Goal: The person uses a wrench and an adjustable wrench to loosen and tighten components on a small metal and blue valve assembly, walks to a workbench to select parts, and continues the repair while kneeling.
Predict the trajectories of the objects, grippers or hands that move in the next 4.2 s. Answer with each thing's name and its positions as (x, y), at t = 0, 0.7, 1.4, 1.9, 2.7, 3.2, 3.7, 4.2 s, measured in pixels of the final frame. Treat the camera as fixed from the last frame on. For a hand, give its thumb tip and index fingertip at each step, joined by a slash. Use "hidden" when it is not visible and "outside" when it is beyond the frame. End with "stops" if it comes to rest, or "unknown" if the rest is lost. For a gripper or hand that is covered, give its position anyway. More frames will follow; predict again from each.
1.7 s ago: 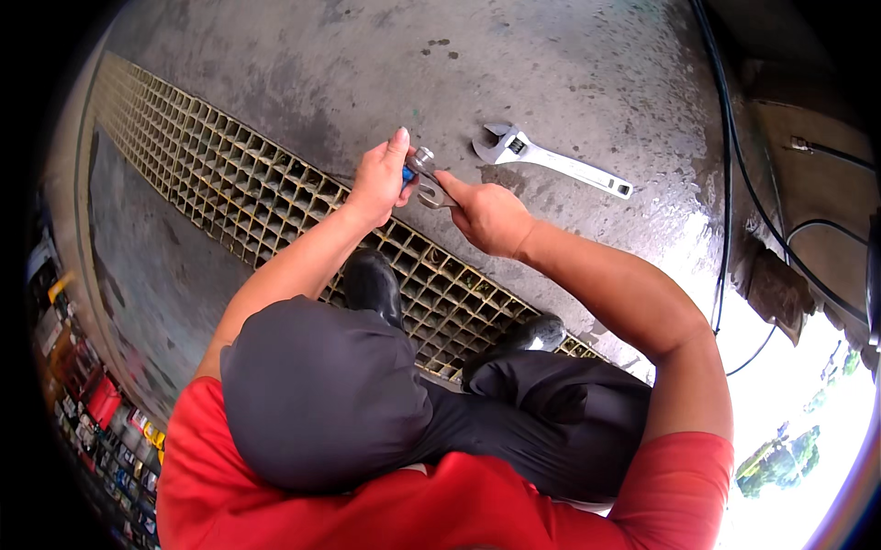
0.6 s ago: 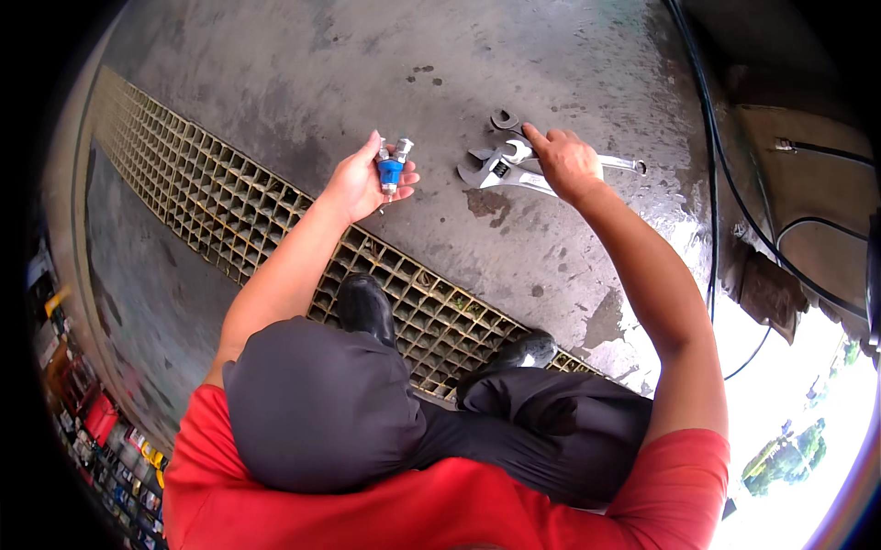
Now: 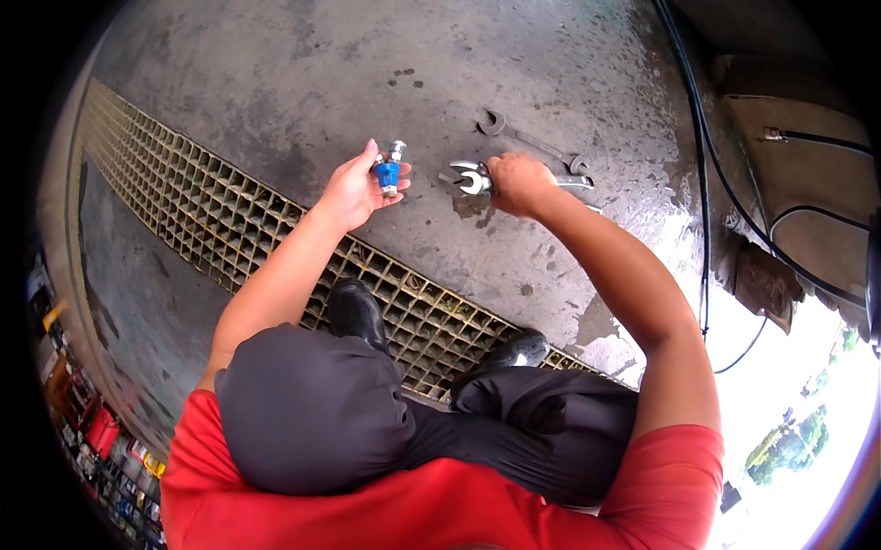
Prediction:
blue and metal valve assembly: (388, 170) (404, 181) (407, 188) (404, 181) stops
large adjustable wrench: (520, 190) (471, 202) (477, 211) (461, 211) stops
shiny silver combination wrench: (526, 180) (495, 200) (481, 200) (475, 207) stops
left hand: (372, 142)/(397, 156) (393, 150)/(407, 165) (398, 158)/(411, 173) (397, 152)/(408, 166) (401, 151)/(411, 168) stops
right hand: (500, 194)/(501, 175) (463, 207)/(463, 199) (444, 217)/(448, 199) (436, 220)/(443, 200) (432, 222)/(438, 201) (438, 218)/(440, 197) stops

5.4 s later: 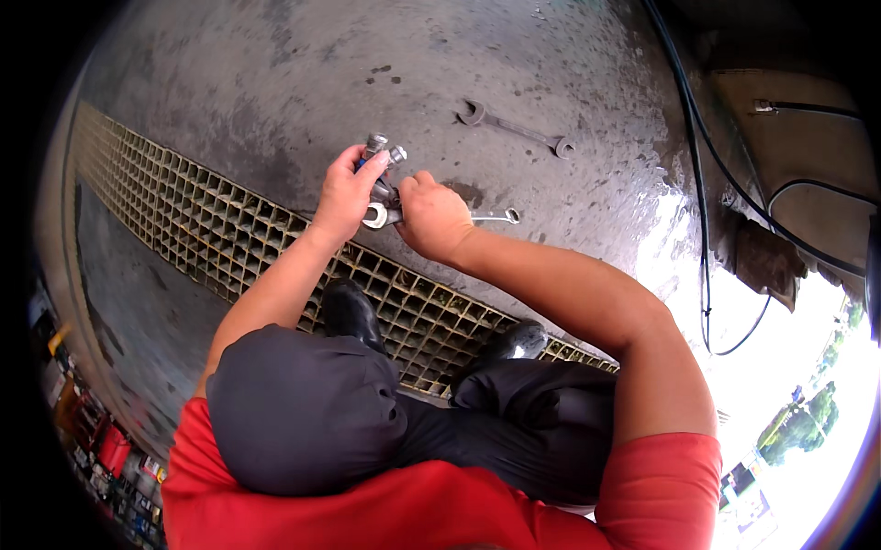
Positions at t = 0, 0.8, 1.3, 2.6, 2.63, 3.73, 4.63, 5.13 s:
blue and metal valve assembly: (374, 158) (367, 154) (366, 156) (362, 158) (362, 158) (363, 166) (353, 167) (347, 181)
large adjustable wrench: (420, 214) (411, 213) (409, 213) (405, 213) (405, 213) (410, 227) (412, 220) (404, 224)
shiny silver combination wrench: (443, 216) (445, 229) (442, 221) (440, 225) (440, 225) (432, 248) (432, 230) (427, 228)
left hand: (382, 154)/(385, 158) (358, 135)/(370, 138) (350, 133)/(369, 140) (336, 131)/(365, 145) (336, 132)/(366, 145) (337, 143)/(365, 157) (336, 157)/(355, 149) (299, 148)/(355, 156)
right hand: (404, 216)/(409, 197) (413, 204)/(405, 207) (413, 199)/(411, 195) (412, 203)/(414, 204) (412, 203)/(414, 204) (402, 209)/(397, 209) (407, 219)/(398, 188) (406, 230)/(404, 213)

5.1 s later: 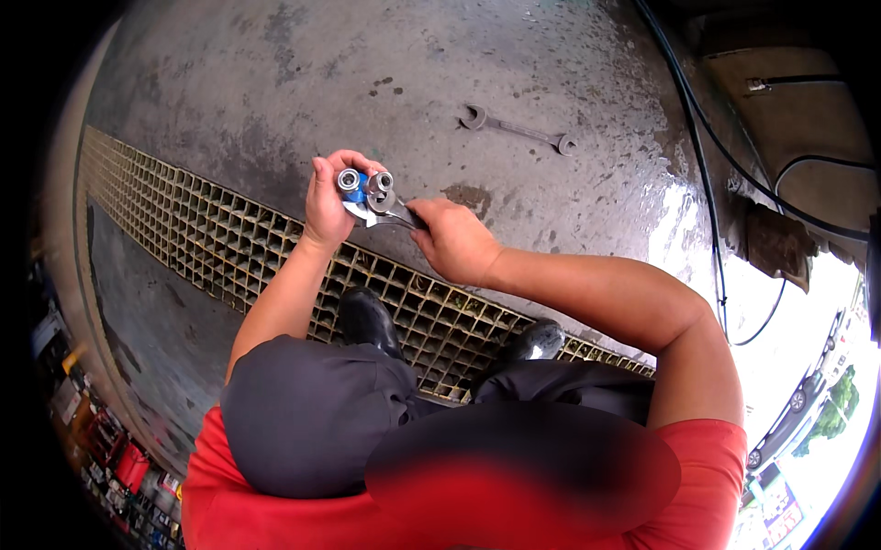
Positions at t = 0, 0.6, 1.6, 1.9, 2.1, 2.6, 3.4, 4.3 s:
blue and metal valve assembly: (358, 188) (366, 179) (374, 181) (375, 184) (378, 183) (377, 187) (364, 186) (359, 176)
large adjustable wrench: (416, 228) (419, 220) (422, 228) (425, 229) (429, 227) (446, 243) (462, 251) (445, 233)
shiny silver combination wrench: (438, 231) (445, 237) (442, 213) (444, 207) (445, 199) (461, 187) (441, 200) (432, 197)
left hand: (309, 159)/(364, 165) (349, 149)/(374, 160) (359, 151)/(375, 168) (357, 156)/(376, 171) (359, 157)/(377, 171) (356, 162)/(382, 172) (336, 152)/(368, 166) (339, 144)/(366, 156)
right hand: (417, 234)/(414, 217) (418, 224)/(416, 212) (434, 215)/(433, 204) (437, 214)/(435, 203) (438, 210)/(438, 198) (446, 199)/(426, 167) (432, 209)/(418, 171) (414, 199)/(418, 193)

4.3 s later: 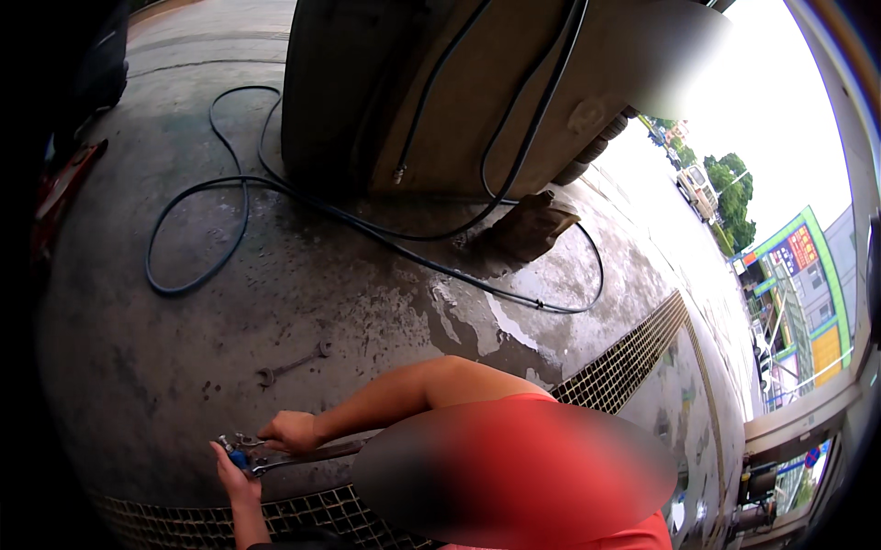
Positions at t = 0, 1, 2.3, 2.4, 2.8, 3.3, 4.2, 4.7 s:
large adjustable wrench: (311, 456) (311, 466) (324, 475) (323, 473) (315, 473) (312, 506) (331, 491) (321, 479)
left hand: (212, 441)/(231, 440) (213, 444)/(232, 442) (211, 451)/(236, 445) (211, 451)/(236, 445) (214, 450)/(238, 445) (210, 460)/(243, 451) (219, 450)/(244, 447) (222, 448)/(246, 449)
right hand: (271, 448)/(271, 443) (273, 454)/(263, 447) (268, 451)/(254, 441) (268, 451)/(255, 441) (271, 451)/(258, 441) (271, 458)/(252, 447) (274, 457)/(272, 449) (276, 455)/(277, 448)

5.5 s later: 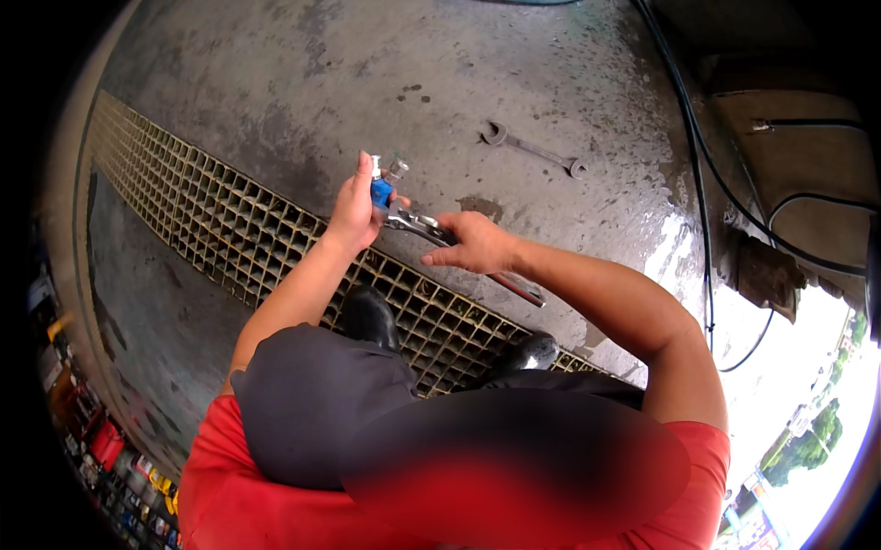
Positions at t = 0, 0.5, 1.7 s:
blue and metal valve assembly: (381, 188) (389, 190) (372, 156)
large adjustable wrench: (457, 250) (470, 252) (490, 209)
shiny silver combination wrench: (468, 253) (470, 248) (525, 212)
left hand: (359, 156)/(388, 175) (377, 161)/(396, 175) (344, 140)/(374, 150)
right hand: (427, 260)/(435, 238) (451, 254)/(446, 238) (486, 213)/(484, 201)

